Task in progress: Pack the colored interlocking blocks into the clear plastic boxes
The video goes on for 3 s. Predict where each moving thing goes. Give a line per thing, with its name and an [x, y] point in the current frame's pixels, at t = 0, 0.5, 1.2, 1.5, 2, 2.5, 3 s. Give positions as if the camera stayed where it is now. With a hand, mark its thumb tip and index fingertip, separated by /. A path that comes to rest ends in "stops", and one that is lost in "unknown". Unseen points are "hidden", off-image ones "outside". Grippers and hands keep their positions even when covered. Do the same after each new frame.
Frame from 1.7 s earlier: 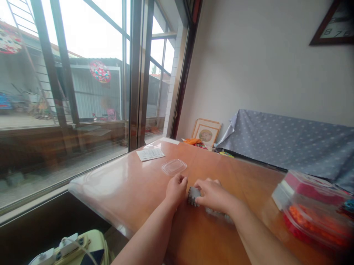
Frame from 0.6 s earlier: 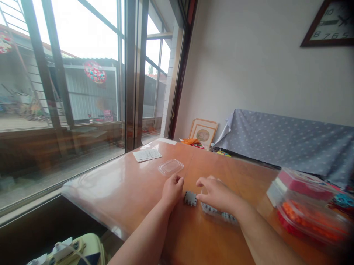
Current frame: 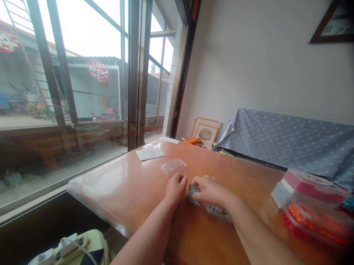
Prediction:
gray interlocking block: [195, 191] [232, 201] [232, 205] [233, 207] stops
gray interlocking block: [193, 200] [193, 200] [193, 200] [192, 197] [201, 185] [213, 201] [212, 200]
right hand: [196, 195]/[194, 188] [236, 207]/[231, 196] [211, 199]/[207, 194] [194, 202]/[193, 196] [204, 192]/[200, 183] [222, 204]/[217, 192] [256, 196]/[251, 198]

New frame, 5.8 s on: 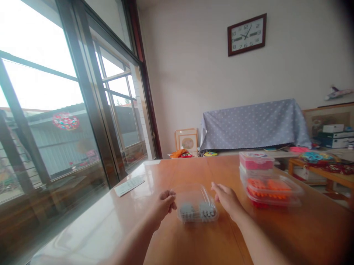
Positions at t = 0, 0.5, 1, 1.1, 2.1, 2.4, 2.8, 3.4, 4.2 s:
clear plastic lid: [193, 199] [195, 196] [195, 198] [196, 202] [197, 205] [196, 206] [196, 205] [196, 205] [194, 202]
left hand: [176, 197]/[176, 198] [183, 200]/[179, 195] [181, 196]/[177, 196] [181, 197]/[177, 197] [181, 196]/[178, 205] [182, 197]/[179, 204] [182, 196]/[180, 204] [183, 197]/[179, 204] [179, 203]/[176, 212]
right hand: [214, 184]/[213, 194] [211, 195]/[212, 199] [211, 197]/[210, 188] [211, 197]/[210, 190] [212, 198]/[211, 199] [212, 198]/[210, 199] [211, 198]/[210, 199] [212, 198]/[210, 199] [215, 199]/[218, 213]

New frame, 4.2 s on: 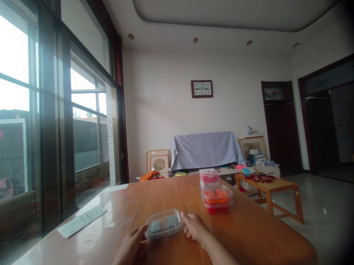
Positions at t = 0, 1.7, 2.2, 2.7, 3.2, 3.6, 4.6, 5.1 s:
gray interlocking block: [171, 222] [221, 188] stops
gray interlocking block: [157, 226] [210, 189] stops
clear plastic lid: [164, 221] [214, 184] stops
clear plastic box: [164, 229] [215, 190] [215, 193] stops
labeled box of pink blocks: [209, 176] [209, 176] [209, 176] [209, 176] [209, 176] [209, 176] [203, 170] [169, 194]
left hand: [149, 222]/[145, 235] [208, 184]/[205, 188] [195, 197]/[190, 201] [184, 194]/[178, 201] [198, 177]/[191, 174] [202, 176]/[193, 168] [202, 172]/[197, 164] [167, 193]/[162, 187]

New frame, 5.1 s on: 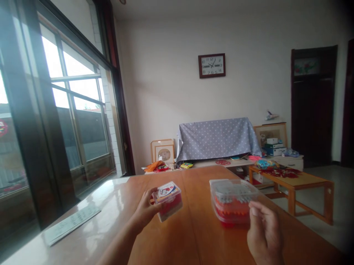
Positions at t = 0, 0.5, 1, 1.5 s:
labeled box of pink blocks: [168, 200] [158, 226] [158, 224] [162, 224]
left hand: [164, 201]/[158, 189] [152, 234]/[149, 212] [158, 239]/[150, 214] [162, 243]/[152, 215]
right hand: [252, 211]/[251, 204] [177, 225]/[178, 231] [162, 224]/[168, 226] [165, 226]/[172, 225]

